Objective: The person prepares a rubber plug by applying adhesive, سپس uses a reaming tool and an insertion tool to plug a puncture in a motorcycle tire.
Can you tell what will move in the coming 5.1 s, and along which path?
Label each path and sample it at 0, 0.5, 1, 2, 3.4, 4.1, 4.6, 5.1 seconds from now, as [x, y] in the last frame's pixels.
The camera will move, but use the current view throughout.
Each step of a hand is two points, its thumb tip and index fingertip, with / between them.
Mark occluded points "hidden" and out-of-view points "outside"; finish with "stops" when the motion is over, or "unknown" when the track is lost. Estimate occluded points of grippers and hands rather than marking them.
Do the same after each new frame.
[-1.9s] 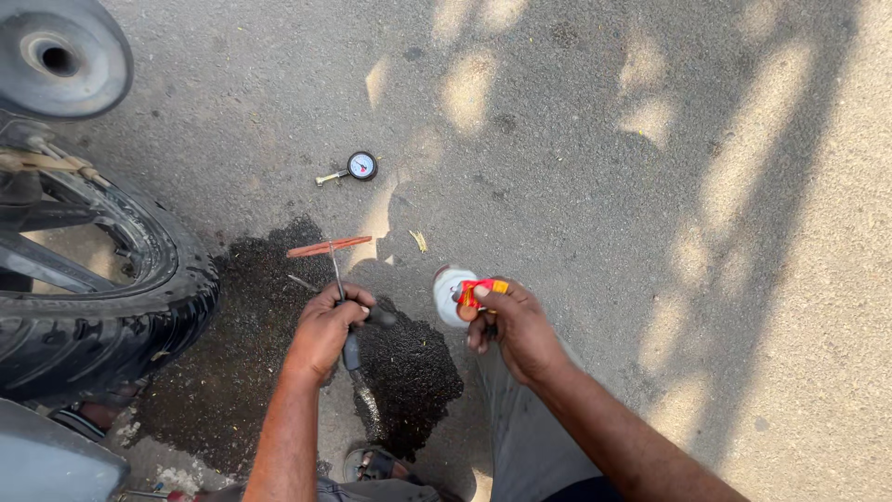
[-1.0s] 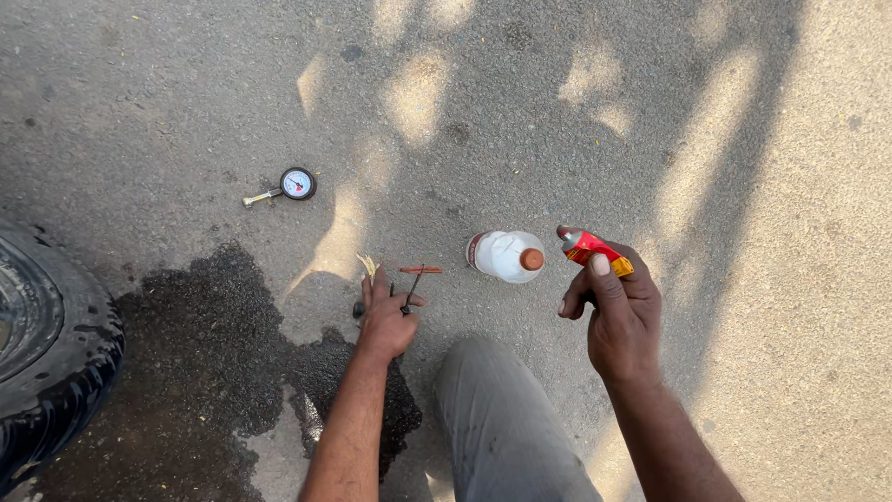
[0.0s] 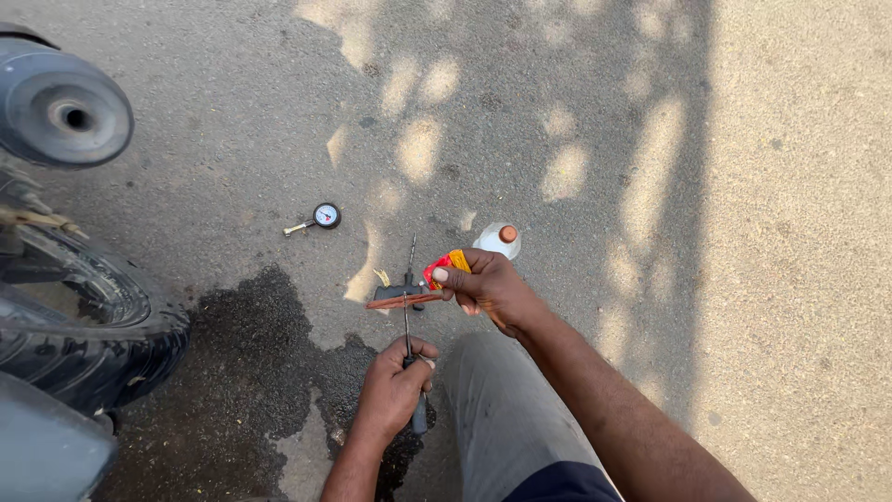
T-handle insertion tool with red rubber plug: [410, 356] [405, 365] [404, 358] [405, 356] [386, 343] [342, 334] stops
red and yellow adhesive tube: [445, 268] [419, 280] [416, 275] [383, 280] [424, 264] [417, 288] [413, 297] [413, 283]
left hand: [427, 365]/[434, 357] [423, 374]/[430, 365] [420, 368]/[429, 358] [421, 366]/[430, 357] [400, 353]/[408, 343] [349, 344]/[361, 329] stops
right hand: [438, 270]/[438, 277] [408, 294]/[420, 292] [403, 289]/[415, 285] [373, 292]/[386, 286] [412, 278]/[424, 272] [401, 305]/[414, 299] [402, 314]/[411, 300] [403, 300]/[414, 287]

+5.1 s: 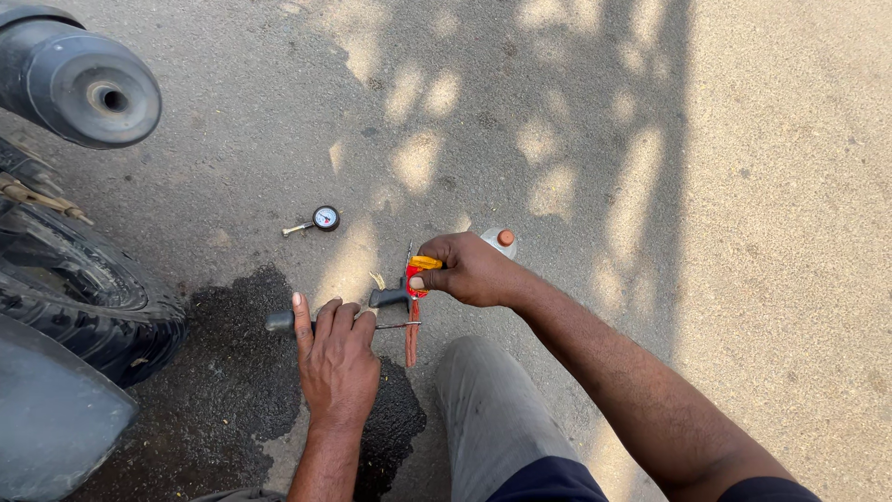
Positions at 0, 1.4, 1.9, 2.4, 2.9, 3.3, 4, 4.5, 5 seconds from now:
T-handle insertion tool with red rubber plug: [348, 325] [345, 326] [347, 327] [350, 327] [346, 327] [380, 341] [389, 345] stops
red and yellow adhesive tube: [420, 272] [413, 333] [417, 306] [409, 305] [416, 298] [419, 270] [396, 275] [396, 280] [401, 274]
left hand: [352, 335]/[366, 316] [348, 337]/[362, 326] [352, 337]/[362, 325] [355, 337]/[364, 329] [355, 334]/[362, 328] [394, 351]/[398, 336] [405, 357]/[415, 341] stops
right hand: [411, 287]/[420, 277] [411, 349]/[408, 331] [411, 324]/[423, 312] [407, 315]/[413, 302] [411, 313]/[417, 295] [410, 283]/[419, 278] [390, 287]/[401, 280] [391, 292]/[399, 282] [395, 285]/[405, 277]

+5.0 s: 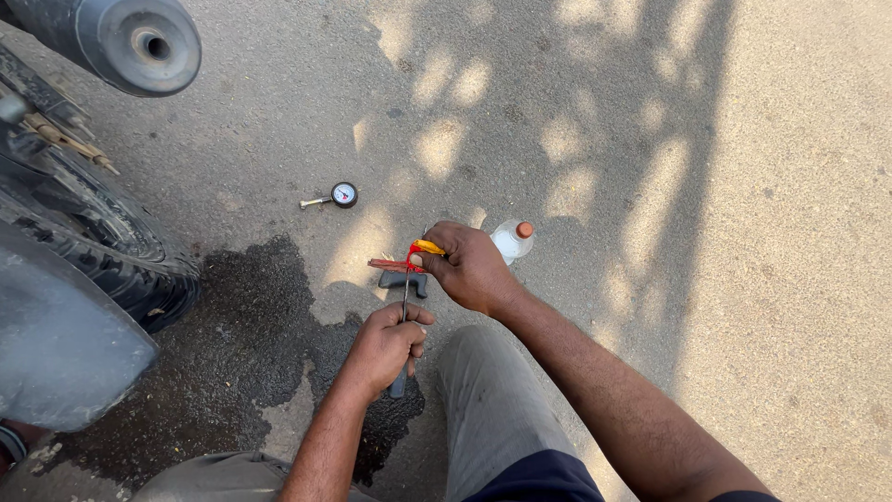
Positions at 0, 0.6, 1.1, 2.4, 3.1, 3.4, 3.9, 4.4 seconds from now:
T-handle insertion tool with red rubber plug: [403, 322] [399, 321] [396, 318] [402, 322] [396, 320] [385, 305] [350, 306] [354, 309]
red and yellow adhesive tube: [421, 252] [436, 248] [444, 250] [389, 261] [429, 238] [441, 225] [433, 263] [429, 276]
left hand: [417, 337]/[429, 324] [415, 333]/[426, 320] [412, 332]/[422, 318] [419, 337]/[427, 329] [413, 322]/[420, 326] [395, 303]/[396, 308] [363, 311]/[367, 296] [367, 312]/[370, 296]
right hand: [414, 262]/[424, 256] [427, 258]/[438, 255] [434, 261]/[448, 257] [389, 267]/[404, 264] [416, 248]/[429, 249] [438, 229]/[437, 237] [426, 279]/[435, 276] [425, 288]/[432, 282]

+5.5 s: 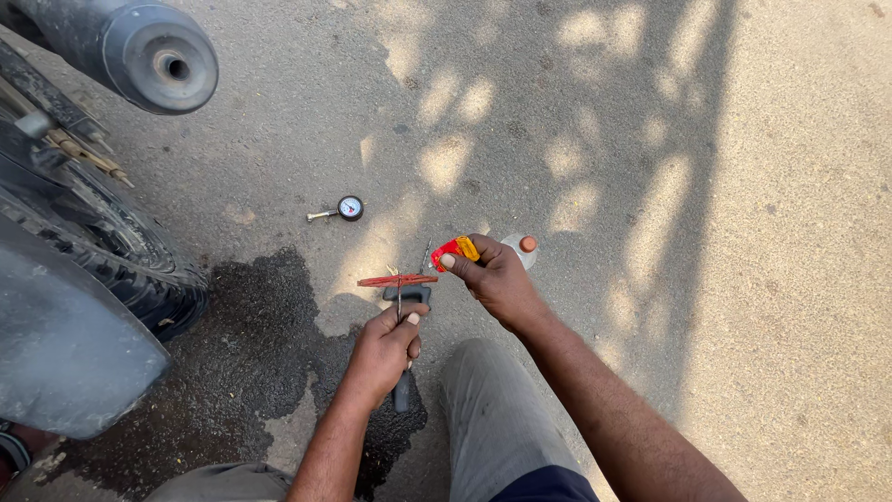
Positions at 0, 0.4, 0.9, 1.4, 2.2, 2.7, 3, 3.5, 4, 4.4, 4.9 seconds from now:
T-handle insertion tool with red rubber plug: [400, 335] [396, 334] [395, 335] [389, 332] [393, 332] [391, 332] [394, 336] [377, 323] [358, 315] stops
red and yellow adhesive tube: [453, 252] [420, 263] [408, 266] [418, 271] [407, 262] [408, 255] [416, 250] [428, 243] [428, 253] [414, 273] [409, 280]
left hand: [414, 318]/[427, 312] [413, 317]/[425, 314] [410, 319]/[423, 315] [405, 314]/[418, 312] [409, 316]/[422, 317] [409, 318]/[421, 319] [410, 322]/[421, 319] [398, 317]/[389, 312] [385, 315]/[372, 300] [383, 315]/[364, 293] [377, 315]/[362, 296]
right hand: [445, 259]/[446, 264] [414, 273]/[427, 268] [403, 276]/[413, 270] [416, 279]/[425, 274] [403, 271]/[413, 267] [403, 263]/[412, 261] [406, 261]/[420, 263] [416, 253]/[429, 256] [421, 265]/[433, 263] [408, 289]/[419, 278] [409, 295]/[412, 282]

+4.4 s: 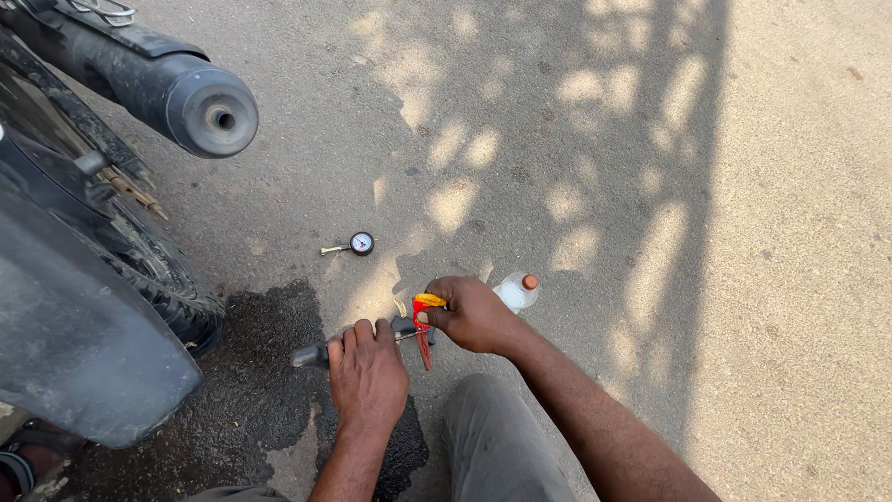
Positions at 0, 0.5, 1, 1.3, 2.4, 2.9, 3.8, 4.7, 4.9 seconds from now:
T-handle insertion tool with red rubber plug: [367, 346] [366, 345] [364, 344] [361, 344] [385, 389] [391, 390] [410, 380] stops
red and yellow adhesive tube: [425, 305] [420, 312] [430, 308] [436, 303] [450, 361] [451, 367] [430, 355] [414, 346] [414, 341]
left hand: [394, 345]/[376, 324] [387, 345]/[374, 327] [386, 346]/[374, 325] [386, 343]/[373, 327] [387, 371]/[381, 381] [395, 381]/[387, 385] [424, 361]/[406, 352] [422, 345]/[415, 340] [422, 341]/[419, 340]
right hand: [419, 320]/[429, 311] [419, 326]/[422, 314] [427, 320]/[438, 316] [427, 314]/[437, 312] [451, 355]/[447, 347] [450, 360]/[447, 353] [439, 342]/[435, 345] [463, 323]/[452, 321] [458, 330]/[446, 322]

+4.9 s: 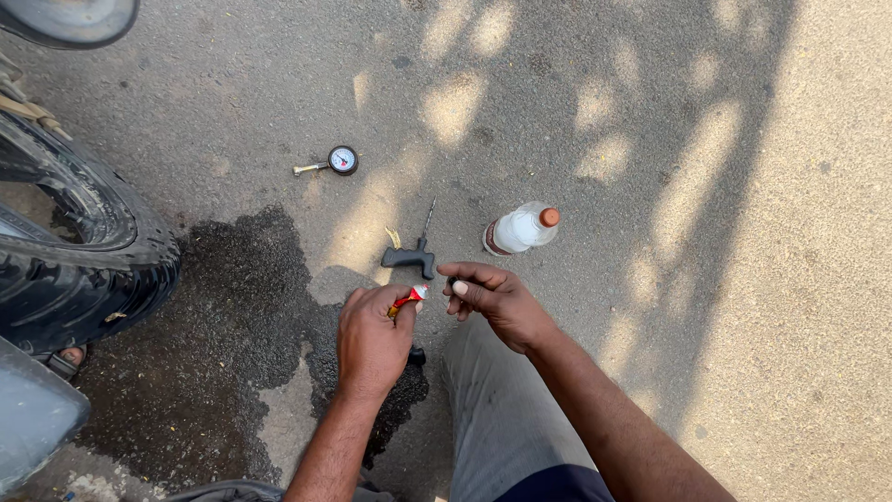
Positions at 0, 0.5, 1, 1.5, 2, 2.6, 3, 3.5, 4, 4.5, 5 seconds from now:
red and yellow adhesive tube: [406, 300] [418, 305] [421, 311] [423, 324] [462, 313] stops
reaming tool with grey pistol grip: [414, 252] [414, 252] [414, 252] [414, 252] [416, 251] [333, 302] [232, 381] [223, 389] [204, 423] [202, 396] [247, 392]
left hand: [414, 302]/[411, 300] [418, 312]/[417, 304] [412, 318]/[413, 316] [415, 336]/[411, 306] [125, 407]/[80, 399] [108, 337]/[53, 328] [162, 336]/[169, 338] [137, 347]/[134, 349] outside outside outside
right hand: [459, 287]/[444, 274] [435, 304]/[428, 293] [430, 301]/[445, 304] [431, 306]/[445, 310] [418, 277]/[418, 250] [295, 329]/[306, 300] [208, 410]/[195, 358] [201, 414]/[184, 362] [176, 408]/[165, 358] [173, 405]/[172, 346] [226, 402]/[214, 351]

